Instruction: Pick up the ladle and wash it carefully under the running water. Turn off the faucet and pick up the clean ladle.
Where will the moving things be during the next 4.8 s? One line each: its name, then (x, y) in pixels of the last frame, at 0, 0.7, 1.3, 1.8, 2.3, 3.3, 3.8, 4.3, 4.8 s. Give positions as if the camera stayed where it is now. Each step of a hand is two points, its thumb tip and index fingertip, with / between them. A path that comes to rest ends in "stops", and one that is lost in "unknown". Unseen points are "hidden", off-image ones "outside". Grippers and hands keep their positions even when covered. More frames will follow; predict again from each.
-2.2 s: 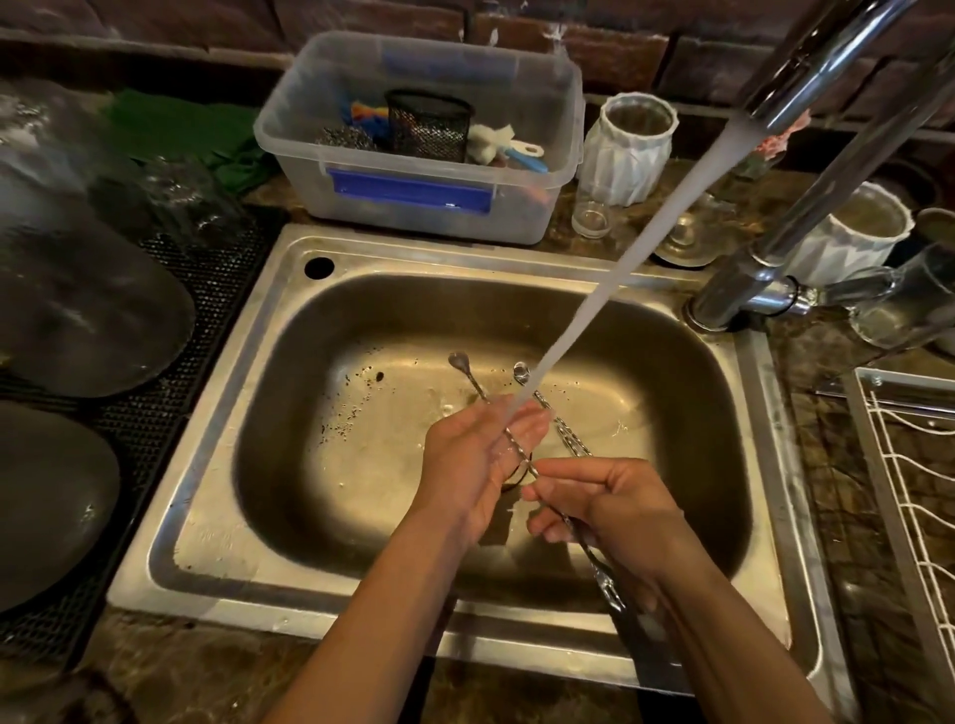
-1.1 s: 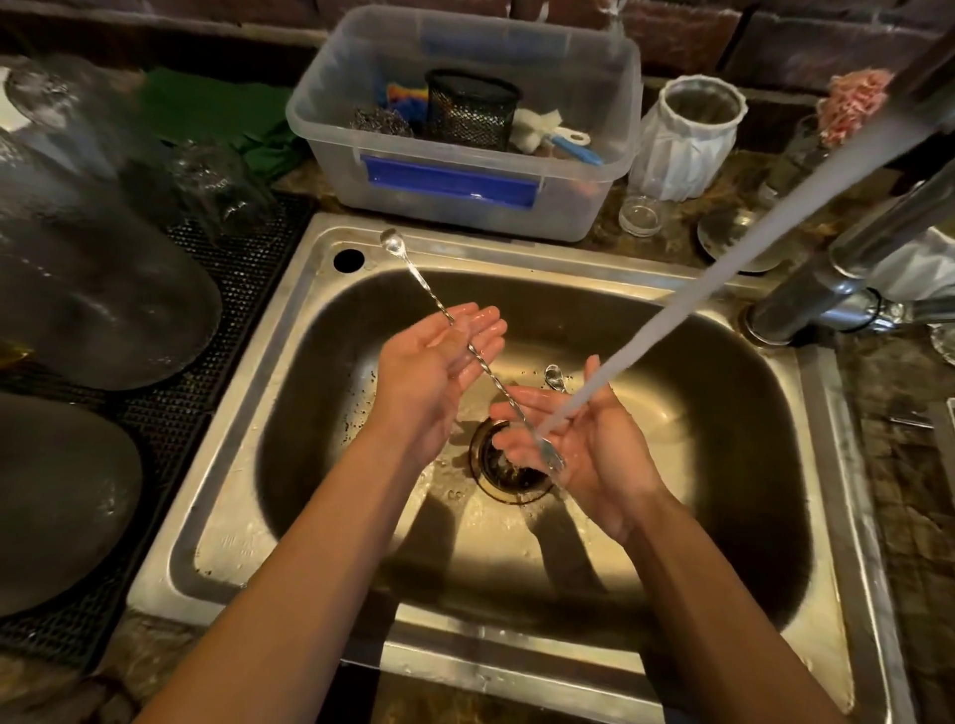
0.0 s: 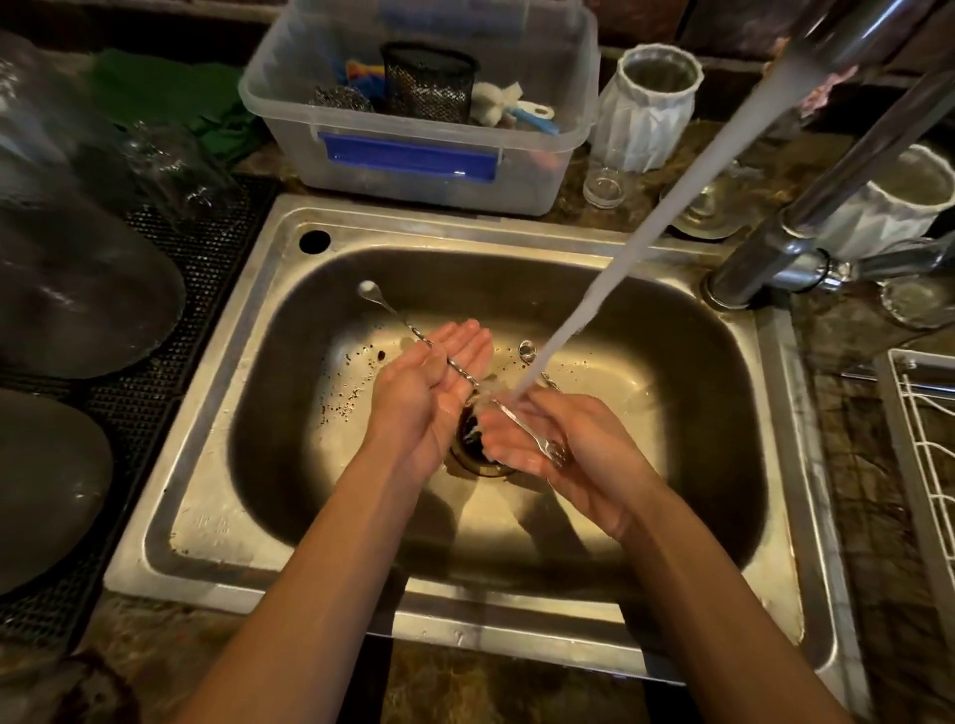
long twisted metal bar spoon: (464, 373) (529, 432) (556, 457) (562, 479) (526, 435) (582, 436) stops
left hand: (451, 353)/(463, 328) (487, 377)/(516, 373) (521, 410)/(542, 388) (507, 401)/(530, 392) (515, 392)/(533, 388) (484, 436)/(501, 440) (491, 438)/(501, 437) (570, 573)/(543, 476) (563, 582)/(535, 512)
right hand: (519, 385)/(485, 401) (579, 483)/(553, 464) (576, 480)/(568, 477) (583, 507)/(576, 510) (533, 444)/(526, 459) (608, 440)/(605, 425) (605, 448)/(612, 428) (764, 376)/(804, 340) (797, 290)/(890, 263)

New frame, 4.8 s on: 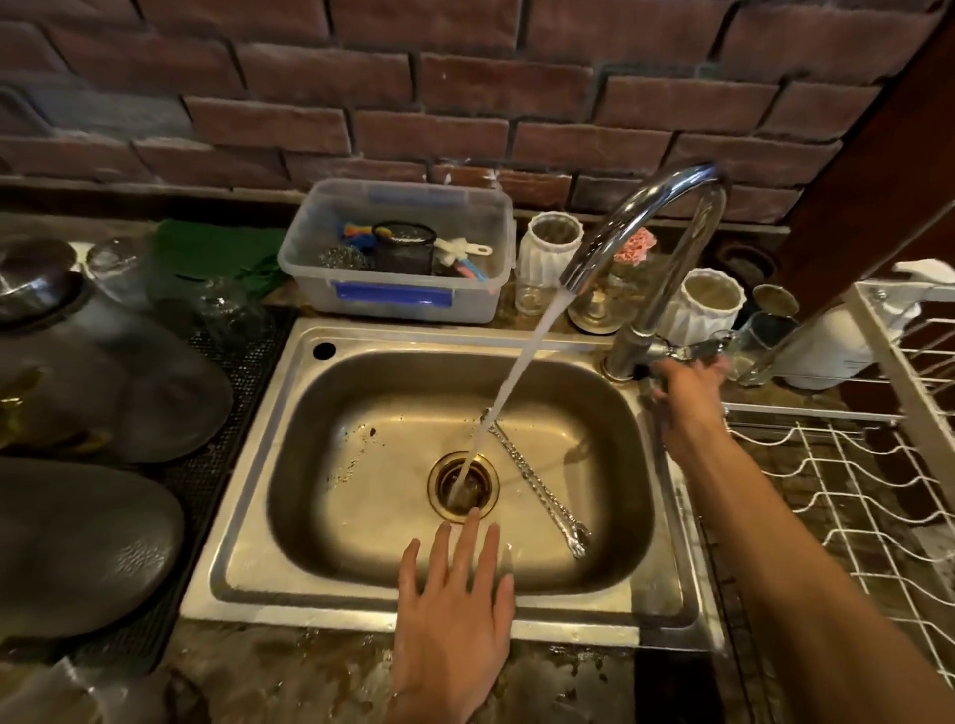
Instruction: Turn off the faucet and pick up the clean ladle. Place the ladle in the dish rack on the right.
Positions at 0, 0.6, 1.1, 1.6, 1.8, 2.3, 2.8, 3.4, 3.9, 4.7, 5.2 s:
long twisted metal bar spoon: (533, 479) (533, 479) (533, 479) (533, 479) (533, 479) (539, 483) (541, 481) (543, 506) (519, 537) (715, 513) outside
left hand: (514, 580)/(494, 537) (509, 584)/(499, 549) (507, 605)/(497, 596) (493, 514)/(505, 526) (494, 495)/(507, 502) (514, 489)/(528, 478) (534, 464)/(530, 463) (515, 465)/(522, 463) (479, 462)/(481, 457) (641, 333)/(638, 332) outside
right hand: (651, 368)/(708, 346) (637, 368)/(713, 356) (592, 433)/(586, 421) (536, 485)/(539, 478) (536, 484)/(541, 487) (549, 479)/(548, 487) (538, 473)/(541, 482) (542, 509)/(549, 511) (522, 567)/(523, 557) (772, 571)/(773, 564) outside

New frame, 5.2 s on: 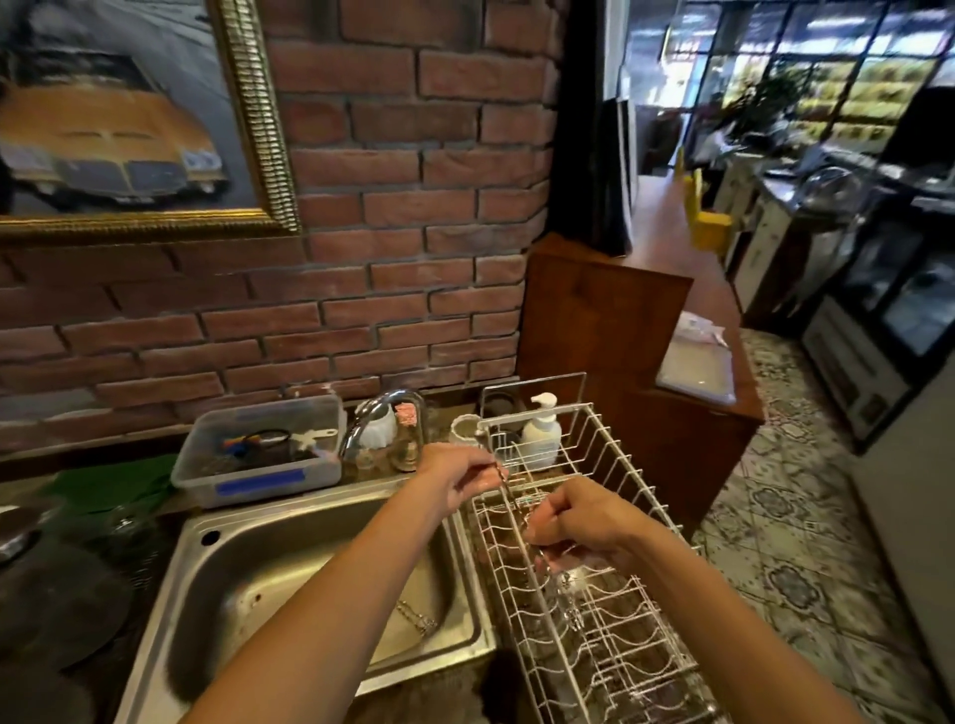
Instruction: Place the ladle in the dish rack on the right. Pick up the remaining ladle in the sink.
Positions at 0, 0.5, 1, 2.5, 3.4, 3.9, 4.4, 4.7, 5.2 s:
long twisted metal bar spoon: (534, 537) (602, 533) (601, 542) (584, 537) stops
left hand: (494, 465)/(495, 463) (572, 468)/(560, 463) (563, 478)/(549, 470) (445, 434)/(450, 430) (333, 574)/(338, 573) (356, 602)/(358, 600) (359, 604)/(365, 608) (369, 599)/(372, 604) (375, 601)/(378, 597)
right hand: (530, 542)/(529, 542) (606, 539)/(610, 543) (603, 544)/(605, 544) (512, 451)/(511, 463) (395, 558)/(392, 567) (398, 604)/(396, 604) (400, 602)/(399, 602) (399, 600)/(395, 608) (377, 611)/(381, 614)

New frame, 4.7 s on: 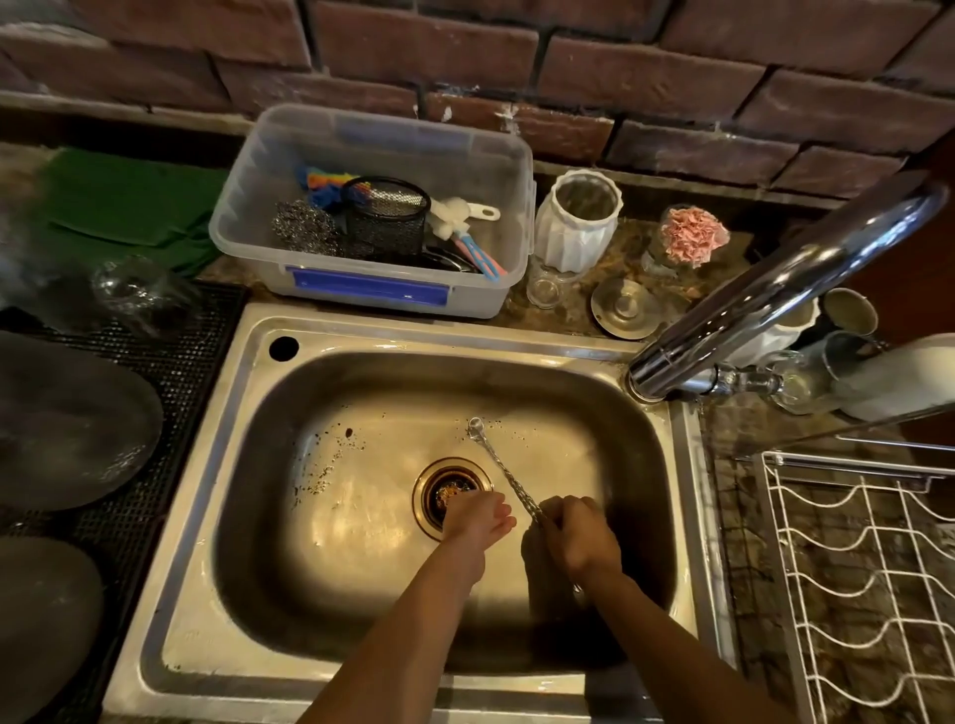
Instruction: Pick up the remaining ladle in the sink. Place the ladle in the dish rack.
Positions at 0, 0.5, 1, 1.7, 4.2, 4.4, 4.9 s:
long twisted metal bar spoon: (530, 506) (516, 522) (495, 541) (531, 700) outside outside hidden
left hand: (504, 501)/(503, 502) (519, 521)/(522, 514) (472, 478)/(486, 481) (464, 398)/(470, 407) outside outside unknown
right hand: (546, 518)/(538, 524) (522, 542)/(528, 547) (518, 587)/(513, 575) (545, 709)/(531, 699) outside outside unknown

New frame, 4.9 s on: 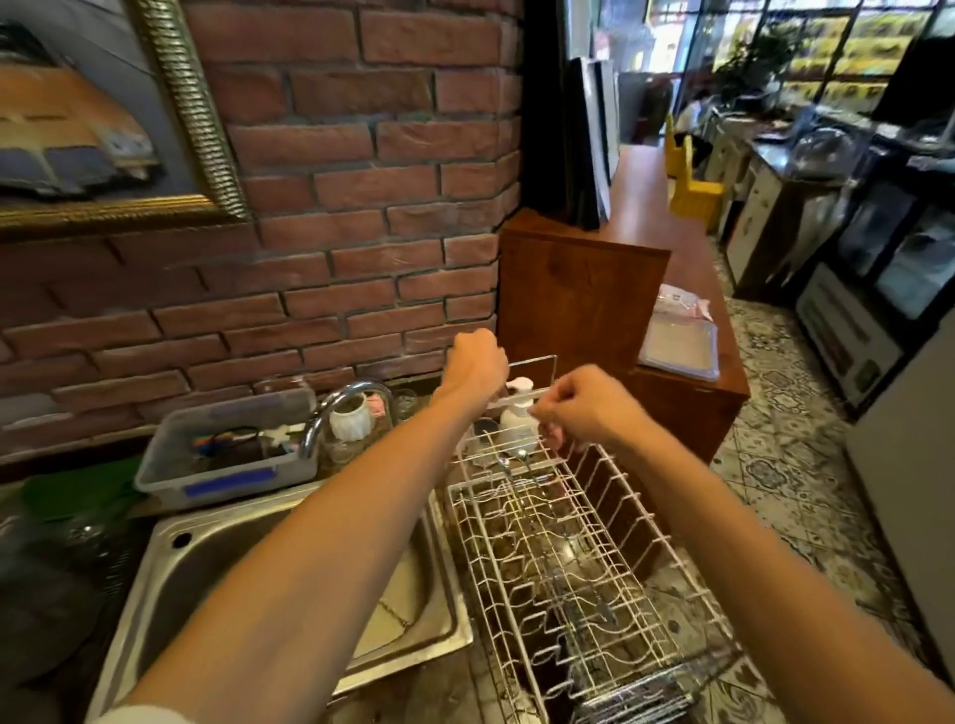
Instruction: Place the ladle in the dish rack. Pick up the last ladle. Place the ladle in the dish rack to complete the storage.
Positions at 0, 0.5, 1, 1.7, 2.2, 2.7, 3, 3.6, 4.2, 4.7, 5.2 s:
long twisted metal bar spoon: (378, 598) (378, 598) (378, 598) (382, 602) (361, 617) (328, 630) (302, 606) (282, 495) (540, 455) (564, 503) (553, 506)
left hand: (490, 350)/(485, 361) (345, 500)/(354, 511) (315, 586)/(316, 583) (323, 609)/(335, 611) (336, 604)/(339, 603) (292, 601)/(289, 591) (243, 577)/(246, 566) (212, 463)/(207, 466) (512, 414)/(508, 411) (556, 455)/(543, 452) (561, 462)/(544, 453)
right hand: (528, 405)/(537, 422) (382, 480)/(381, 493) (366, 562)/(367, 571) (376, 599)/(372, 606) (345, 609)/(352, 609) (296, 631)/(303, 626) (263, 626)/(268, 620) (208, 522)/(227, 532) (523, 480)/(540, 481) (582, 518)/(580, 510) (597, 535)/(580, 519)

